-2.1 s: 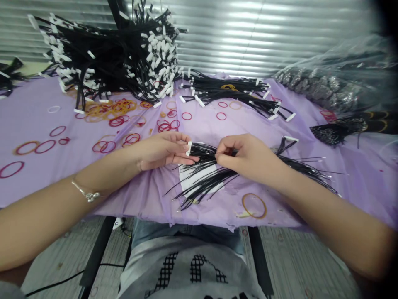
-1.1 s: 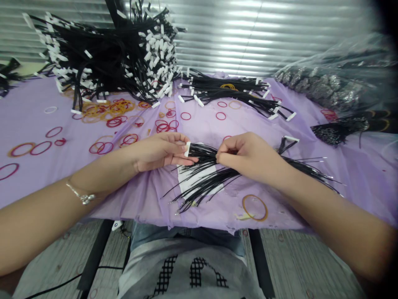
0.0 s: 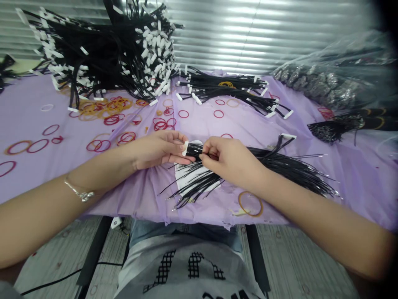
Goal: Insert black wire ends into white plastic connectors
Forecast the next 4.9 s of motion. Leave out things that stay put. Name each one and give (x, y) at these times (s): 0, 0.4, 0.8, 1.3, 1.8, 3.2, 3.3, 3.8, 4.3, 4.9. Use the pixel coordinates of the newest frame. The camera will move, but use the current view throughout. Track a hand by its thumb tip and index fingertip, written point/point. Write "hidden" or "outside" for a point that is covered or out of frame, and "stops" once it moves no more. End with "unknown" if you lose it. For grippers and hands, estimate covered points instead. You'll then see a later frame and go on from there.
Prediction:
right hand: (203, 158)/(205, 160) (200, 157)/(201, 164) (201, 157)/(203, 164) (200, 157)/(202, 164) (200, 157)/(203, 165) (200, 157)/(196, 153) (201, 158)/(198, 154) (198, 158)/(193, 149) (196, 156)/(191, 157) (198, 154)/(198, 154)

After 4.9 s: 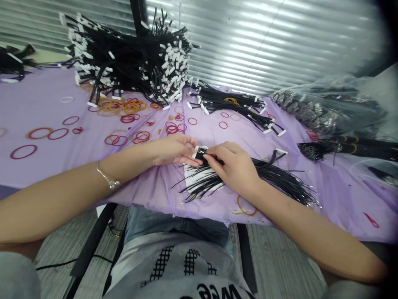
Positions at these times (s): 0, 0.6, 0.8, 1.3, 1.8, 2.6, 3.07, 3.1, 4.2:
wide black wire harness with white connectors: (203, 154) (202, 153) (202, 154) (201, 153) (204, 155) (202, 153) (226, 139) (231, 138) outside
left hand: (198, 156)/(199, 148) (197, 155)/(200, 149) (196, 157)/(198, 149) (197, 157)/(200, 152) (199, 155)/(201, 151) (204, 156)/(203, 149) (223, 149)/(218, 143) (225, 152)/(218, 143) (233, 179)/(227, 154)
right hand: (209, 157)/(207, 158) (204, 160)/(205, 166) (203, 159)/(204, 165) (201, 160)/(201, 163) (209, 159)/(202, 158) (203, 158)/(198, 153) (222, 148)/(221, 149) (224, 145)/(222, 147) outside

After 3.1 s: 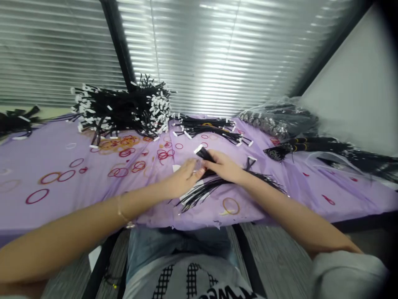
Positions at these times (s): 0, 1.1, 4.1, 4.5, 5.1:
wide black wire harness with white connectors: (208, 156) (322, 141) hidden hidden hidden
left hand: (204, 167)/(201, 161) (217, 188)/(211, 168) (137, 201)/(151, 199) (159, 203)/(169, 201) unknown
right hand: (204, 162)/(203, 163) (379, 111)/(373, 118) (248, 142)/(245, 141) (221, 128)/(222, 129) (252, 105)/(250, 104)

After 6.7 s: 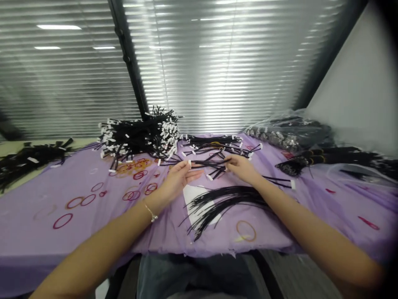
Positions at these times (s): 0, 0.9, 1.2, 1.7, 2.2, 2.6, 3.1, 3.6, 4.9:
partly wired black harness with white connectors: (218, 164) (226, 172) (226, 175) (226, 177) (226, 178) (228, 178) (227, 175) (227, 176) (233, 180)
left hand: (193, 164)/(193, 165) (195, 172)/(194, 174) (196, 173)/(196, 175) (200, 179)/(201, 180) (201, 179)/(200, 181) (202, 181)/(202, 183) (204, 184)/(206, 184) (204, 182)/(205, 183) (207, 185)/(207, 186)
right hand: (225, 164)/(222, 162) (213, 187)/(213, 189) (212, 193)/(212, 195) (206, 196)/(206, 198) (210, 201)/(209, 204) (210, 198)/(210, 202) (213, 183)/(213, 184) (215, 182)/(218, 185) (218, 185)/(217, 187)

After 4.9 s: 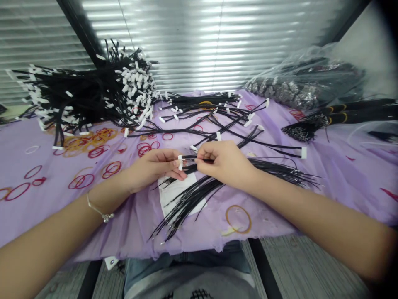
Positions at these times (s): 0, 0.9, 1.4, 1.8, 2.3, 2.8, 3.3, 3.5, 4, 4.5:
partly wired black harness with white connectors: (224, 154) (227, 153) (229, 151) (230, 147) (209, 139) (204, 138) (210, 140) (213, 143) (216, 148) (214, 149)
left hand: (184, 165)/(186, 166) (190, 167)/(188, 171) (187, 167)/(188, 170) (185, 166)/(188, 171) (167, 143)/(169, 144) (164, 140)/(165, 144) (171, 146)/(170, 149) (177, 152)/(175, 153) (177, 164)/(181, 162) (175, 164)/(180, 164)
right hand: (201, 163)/(201, 166) (197, 165)/(197, 169) (190, 163)/(191, 169) (190, 161)/(190, 166) (199, 157)/(195, 154) (205, 164)/(200, 162) (189, 175)/(184, 178) (188, 176)/(185, 180) (195, 160)/(197, 164) (198, 162)/(198, 164)

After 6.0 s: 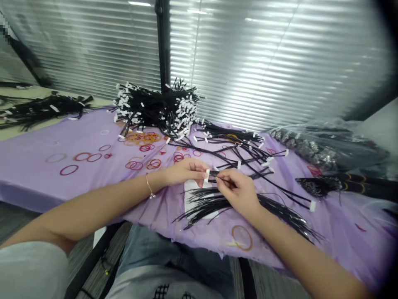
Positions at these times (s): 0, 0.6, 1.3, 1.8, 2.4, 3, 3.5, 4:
partly wired black harness with white connectors: (243, 176) (241, 175) (239, 174) (240, 178) (241, 181) (239, 181) stops
left hand: (210, 178)/(210, 177) (210, 180)/(210, 179) (209, 177)/(209, 178) (207, 180)/(208, 180) (206, 183)/(207, 182) stops
right hand: (217, 180)/(217, 179) (216, 179)/(216, 182) (220, 179)/(214, 177) (218, 179)/(216, 181) (216, 183)/(214, 186) (217, 183)/(215, 187) (215, 185)/(214, 188) (216, 186)/(214, 190)

